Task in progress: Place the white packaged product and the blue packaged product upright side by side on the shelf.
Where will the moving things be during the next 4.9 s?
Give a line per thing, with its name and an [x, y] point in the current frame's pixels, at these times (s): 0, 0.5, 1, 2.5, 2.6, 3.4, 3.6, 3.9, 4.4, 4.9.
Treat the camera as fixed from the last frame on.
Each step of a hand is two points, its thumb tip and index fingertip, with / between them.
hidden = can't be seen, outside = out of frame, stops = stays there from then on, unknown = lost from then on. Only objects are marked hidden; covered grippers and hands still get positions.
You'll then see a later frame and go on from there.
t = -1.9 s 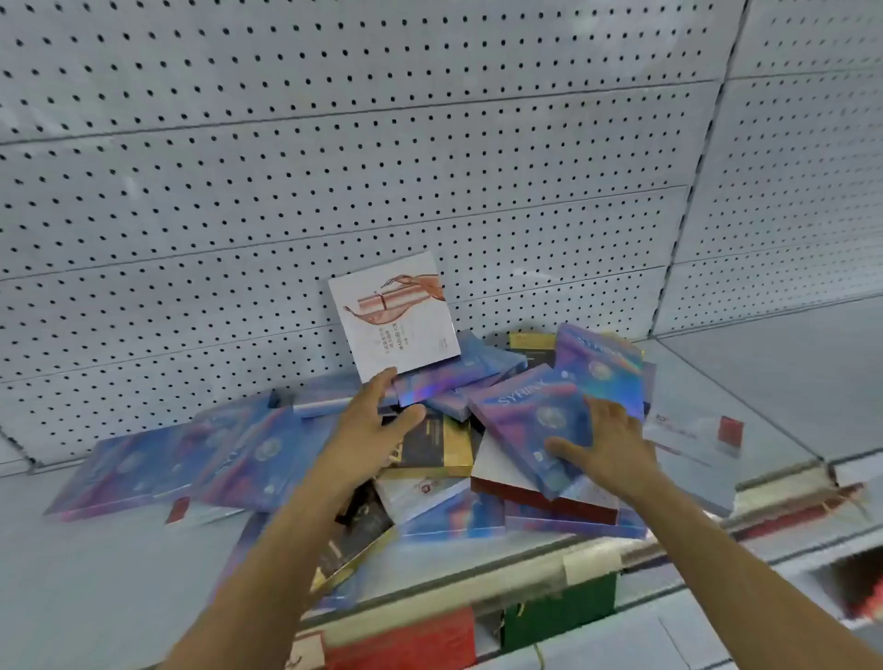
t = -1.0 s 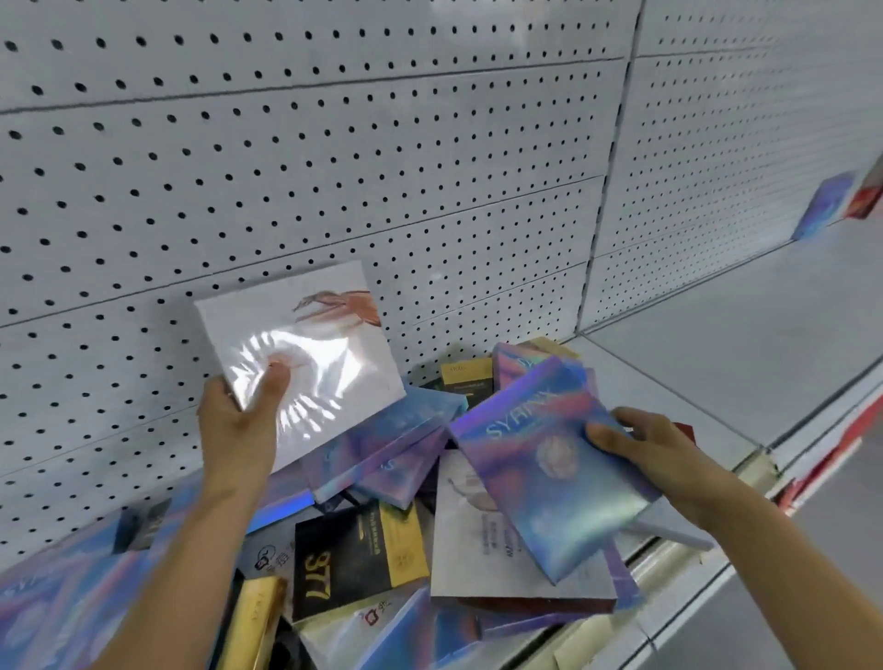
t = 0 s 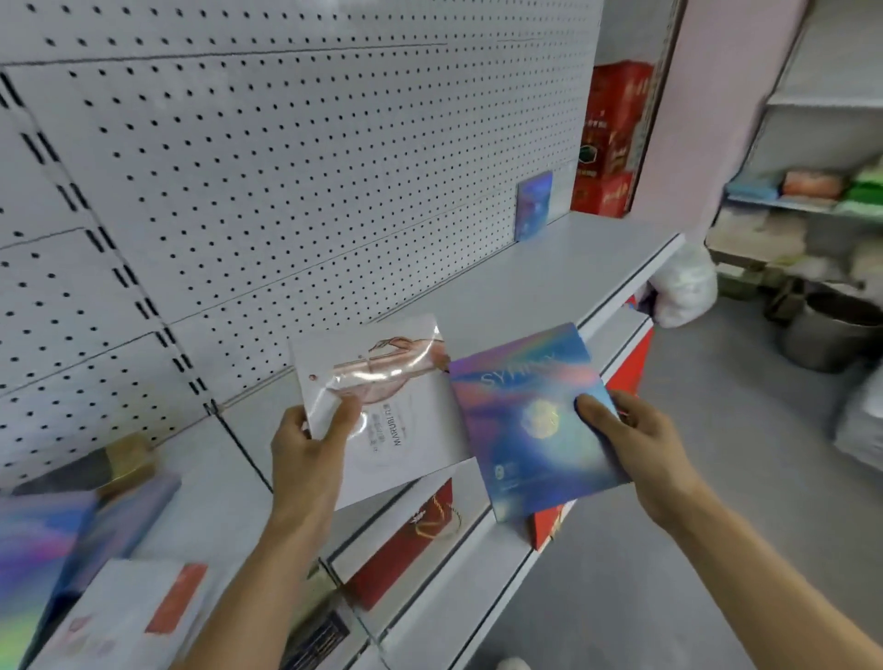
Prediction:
white box with rose-gold bottle picture: [384, 407] [498, 284] [511, 254] [523, 243] [523, 246] [418, 357] [382, 345] [338, 337] [317, 337] [317, 334]
blue holographic SYRINX box: [538, 420] [591, 266] [584, 232] [549, 211] stops
left hand: [354, 400]/[344, 412] [485, 274]/[474, 286] [506, 241]/[493, 252] [524, 218]/[523, 234] [523, 218]/[524, 234] [421, 331]/[376, 317] [383, 329]/[327, 318] [344, 331]/[293, 326] [320, 330]/[270, 319] [270, 382]/[230, 388]
right hand: [580, 397]/[573, 400] [615, 247]/[610, 253] [601, 224]/[601, 225] [553, 201]/[548, 186] [547, 208]/[532, 193] [454, 324]/[447, 310] [414, 320]/[411, 310] [368, 311]/[365, 304] [348, 306]/[344, 297] [318, 355]/[303, 341]

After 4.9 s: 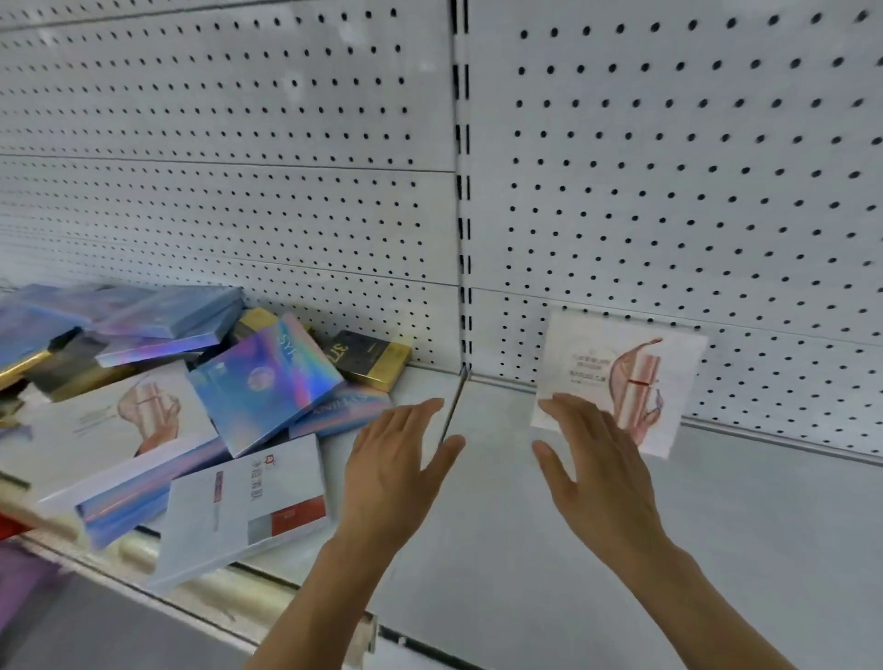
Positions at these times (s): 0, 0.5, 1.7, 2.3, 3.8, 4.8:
blue holographic SYRINX box: [168, 309] [168, 309] [183, 313] [188, 310] outside outside
blue holographic SYRINX box: [163, 343] [163, 343] [163, 343] [137, 352] [283, 608] outside
left hand: [462, 433]/[441, 397] [91, 518]/[94, 462] [143, 309]/[150, 302] [119, 300]/[138, 282] [246, 572]/[269, 584] outside
right hand: [540, 444]/[545, 410] [198, 490]/[203, 461] [189, 301]/[198, 324] [163, 314]/[179, 334] outside outside

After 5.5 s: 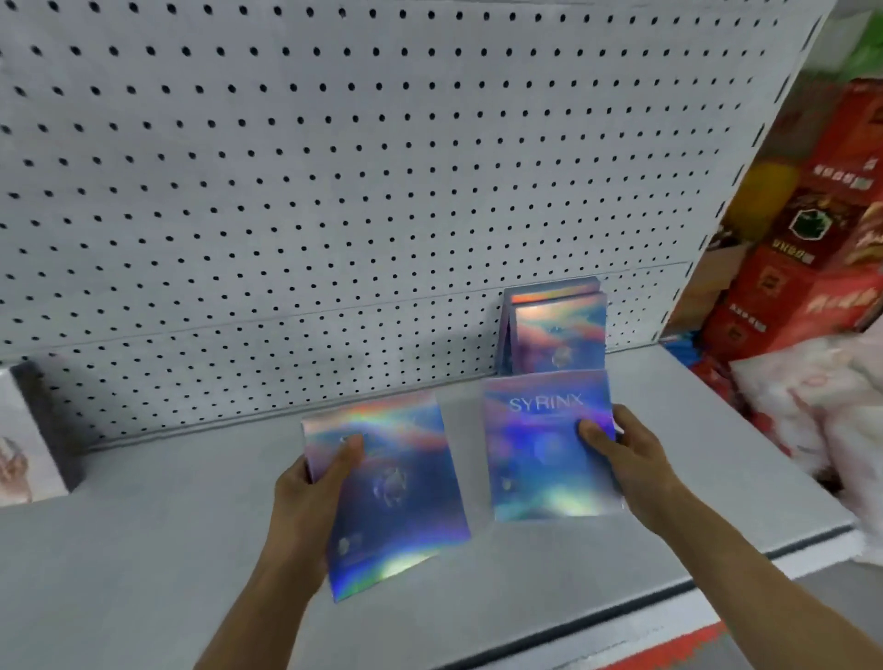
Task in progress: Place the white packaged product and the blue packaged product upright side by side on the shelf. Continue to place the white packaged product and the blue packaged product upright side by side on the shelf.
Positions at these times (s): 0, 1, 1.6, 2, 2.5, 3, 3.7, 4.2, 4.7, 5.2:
blue holographic SYRINX box: [552, 445] [574, 373] [567, 326] stops
blue holographic SYRINX box: [388, 489] [501, 444] [591, 400] [586, 391] stops
left hand: [360, 444]/[367, 455] [480, 401]/[475, 412] [598, 392]/[585, 360] [591, 389]/[591, 353] [536, 439]/[496, 394] outside unknown
right hand: [577, 424]/[580, 420] [616, 348]/[628, 333] [619, 388]/[617, 377] [613, 380]/[614, 360] [581, 404]/[578, 367] outside/[150, 618] outside outside outside outside

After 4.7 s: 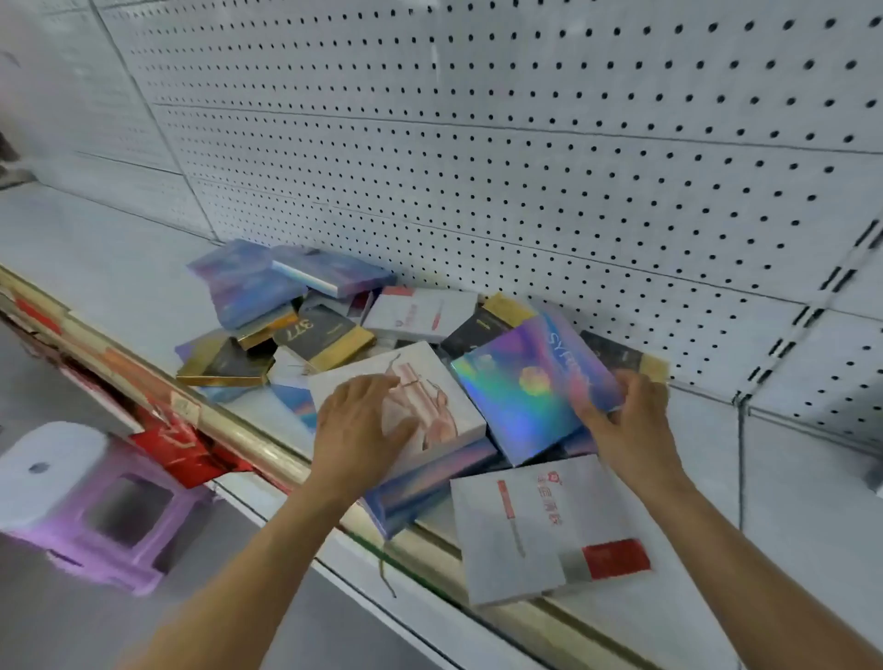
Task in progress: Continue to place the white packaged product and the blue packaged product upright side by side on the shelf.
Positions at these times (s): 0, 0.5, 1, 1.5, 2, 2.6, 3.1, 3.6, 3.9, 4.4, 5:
white box with rose-gold bottle picture: [400, 407] [398, 416] [392, 376] [655, 492] outside outside outside outside outside outside outside
blue holographic SYRINX box: [535, 383] [543, 384] [580, 397] outside hidden hidden hidden outside outside outside outside
left hand: [417, 413]/[398, 375] [362, 395]/[318, 374] [344, 337]/[337, 326] [622, 425]/[607, 399] outside unknown
right hand: [577, 404]/[611, 377] [584, 383]/[596, 390] [640, 392]/[651, 388] outside unknown

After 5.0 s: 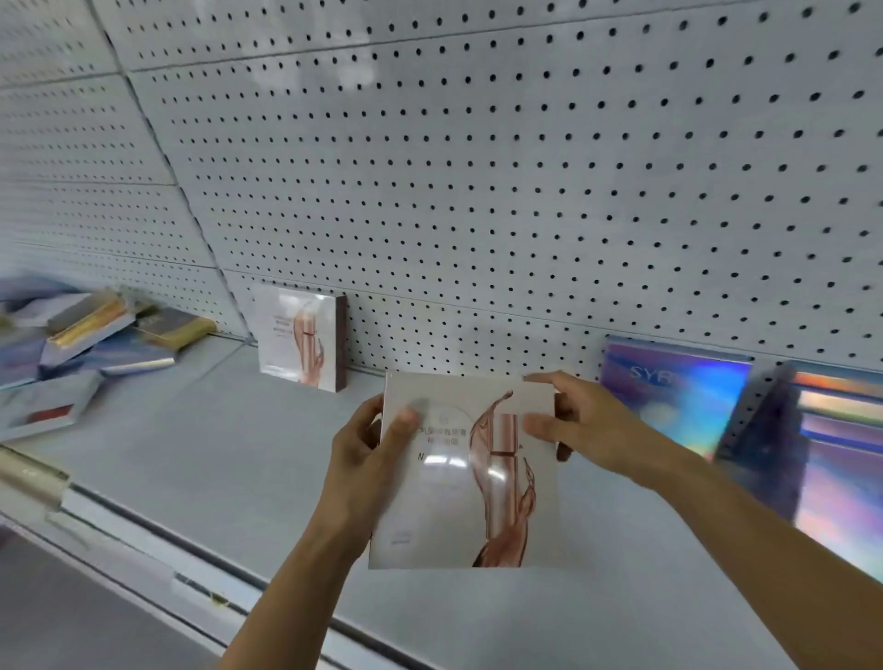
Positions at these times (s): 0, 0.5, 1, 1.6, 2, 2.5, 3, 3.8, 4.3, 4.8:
white box with rose-gold bottle picture: [466, 470] [284, 394] [289, 361] [292, 350] stops
blue holographic SYRINX box: outside outside outside outside outside outside outside [73, 377] [68, 379] [58, 388]
left hand: [419, 407]/[419, 402] [240, 357]/[221, 319] [261, 334]/[255, 293] [229, 371]/[233, 336] [75, 459]/[110, 425] outside outside outside [11, 368]/[34, 344] [2, 360]/[14, 353]
right hand: [521, 419]/[521, 384] [303, 370]/[318, 343] [309, 331]/[321, 308] [254, 385]/[270, 356] [95, 465]/[134, 439] outside [27, 411]/[83, 404] [54, 394]/[99, 389] [42, 377]/[87, 381] [56, 368]/[82, 370]

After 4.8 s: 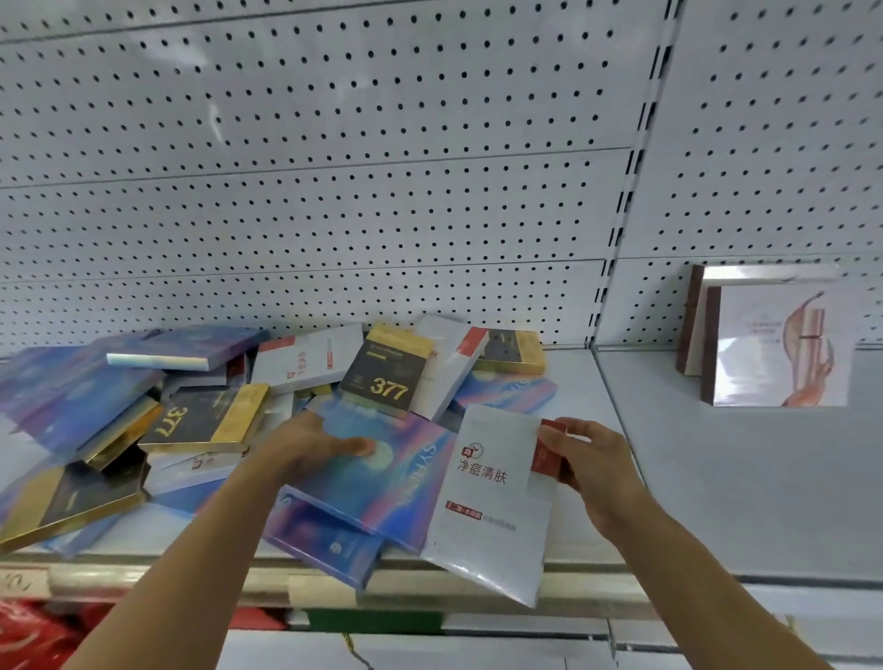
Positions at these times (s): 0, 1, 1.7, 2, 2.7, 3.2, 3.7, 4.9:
white box with red corner label: [497, 500] [879, 534] outside outside [854, 316] outside stops
blue holographic SYRINX box: [375, 467] [545, 478] [734, 433] [726, 403] [725, 379] [804, 372] outside outside
left hand: [374, 444]/[333, 433] [622, 497]/[573, 507] [865, 417]/[807, 417] [843, 373]/[797, 376] [882, 337]/[833, 349] outside outside outside
right hand: [541, 428]/[549, 423] outside outside outside outside outside outside outside

